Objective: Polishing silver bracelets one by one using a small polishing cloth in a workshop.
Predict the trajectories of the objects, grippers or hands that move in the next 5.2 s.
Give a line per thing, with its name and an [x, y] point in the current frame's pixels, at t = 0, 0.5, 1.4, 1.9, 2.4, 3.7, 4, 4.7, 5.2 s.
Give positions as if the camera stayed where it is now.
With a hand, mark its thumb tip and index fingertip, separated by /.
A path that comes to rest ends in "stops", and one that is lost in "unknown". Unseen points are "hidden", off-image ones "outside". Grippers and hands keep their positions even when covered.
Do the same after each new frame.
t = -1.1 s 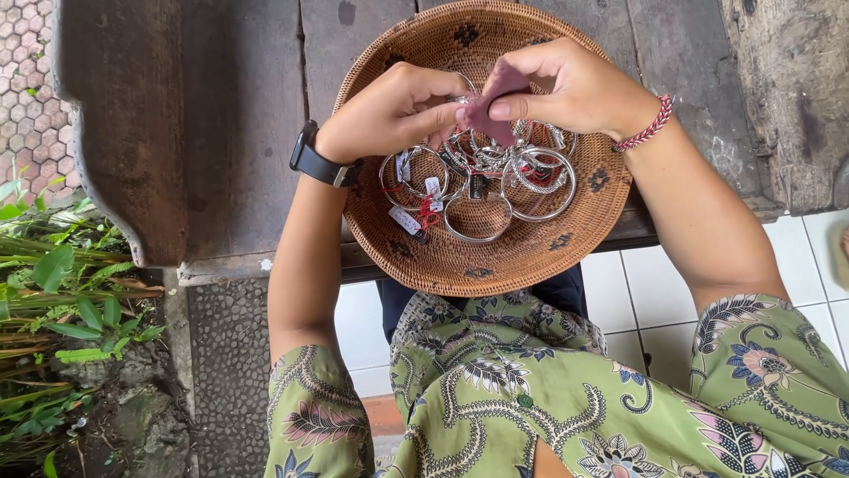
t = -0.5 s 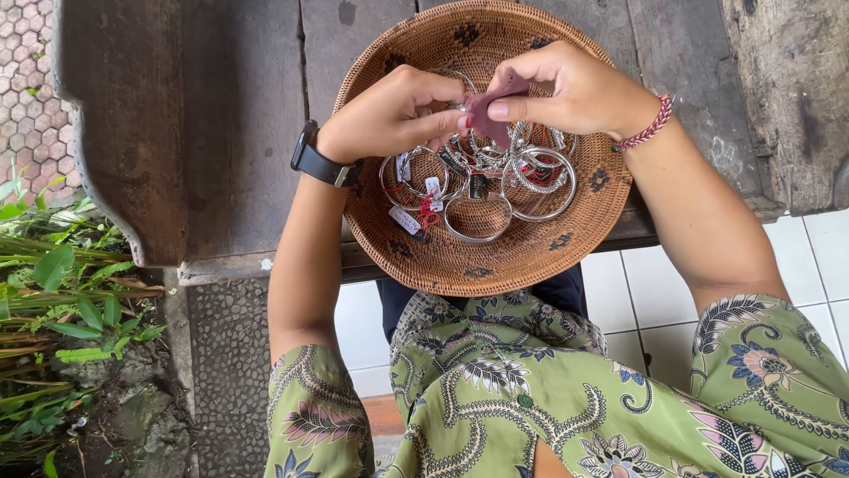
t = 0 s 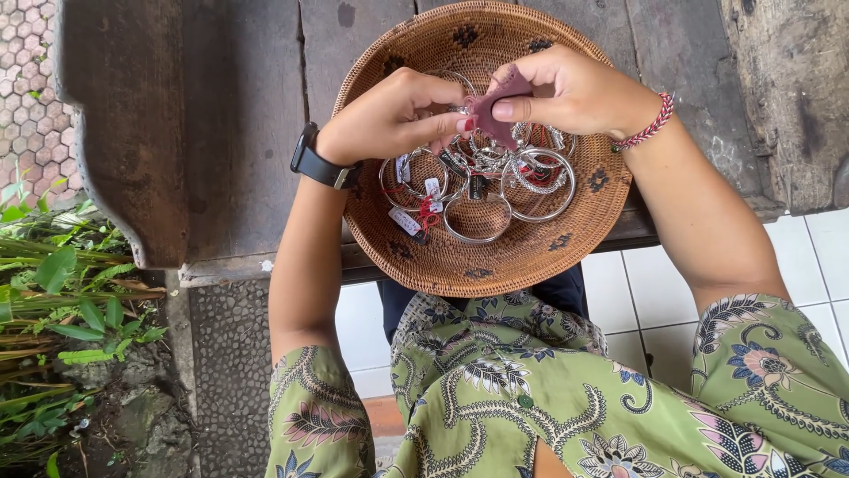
maroon polishing cloth: [499, 108] [506, 75] [503, 74] [503, 78] [515, 63] [507, 73] [516, 66] [514, 76] [502, 88]
engraved silver bracelet: [464, 102] [469, 78] [463, 80] [464, 93] [466, 80] [458, 81] [464, 80] [463, 77] [461, 99]
left hand: [472, 126]/[459, 136] [464, 99]/[468, 113] [465, 94]/[446, 119] [468, 110]/[457, 124] [464, 101]/[455, 113] [464, 98]/[461, 119] [460, 96]/[453, 124] [458, 83]/[440, 120] [469, 110]/[458, 124]
right hand: [496, 115]/[481, 113] [509, 84]/[494, 81] [498, 83]/[478, 85] [496, 84]/[479, 87] [517, 69]/[488, 72] [503, 81]/[481, 75] [503, 75]/[486, 87] [501, 82]/[493, 98] [494, 95]/[470, 87]

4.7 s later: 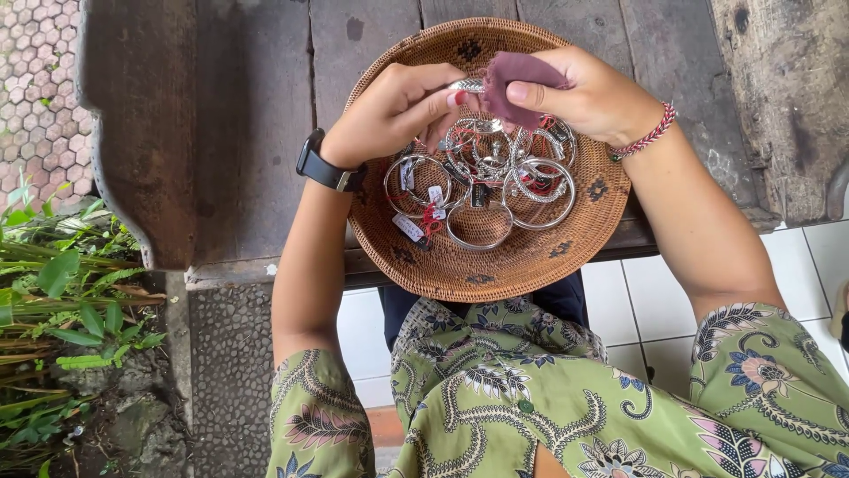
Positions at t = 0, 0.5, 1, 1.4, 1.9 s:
maroon polishing cloth: [517, 88] [506, 99] [503, 106] [502, 98] [506, 98]
engraved silver bracelet: [468, 88] [466, 109] [465, 114] [464, 102] [465, 110]
left hand: [464, 94]/[445, 128] [474, 119]/[463, 132] [475, 125]/[468, 130] [470, 109]/[460, 104] [474, 123]/[471, 119]
right hand: [504, 93]/[496, 108] [497, 105]/[475, 97] [491, 115]/[481, 129] [487, 114]/[478, 107] [496, 104]/[492, 123]

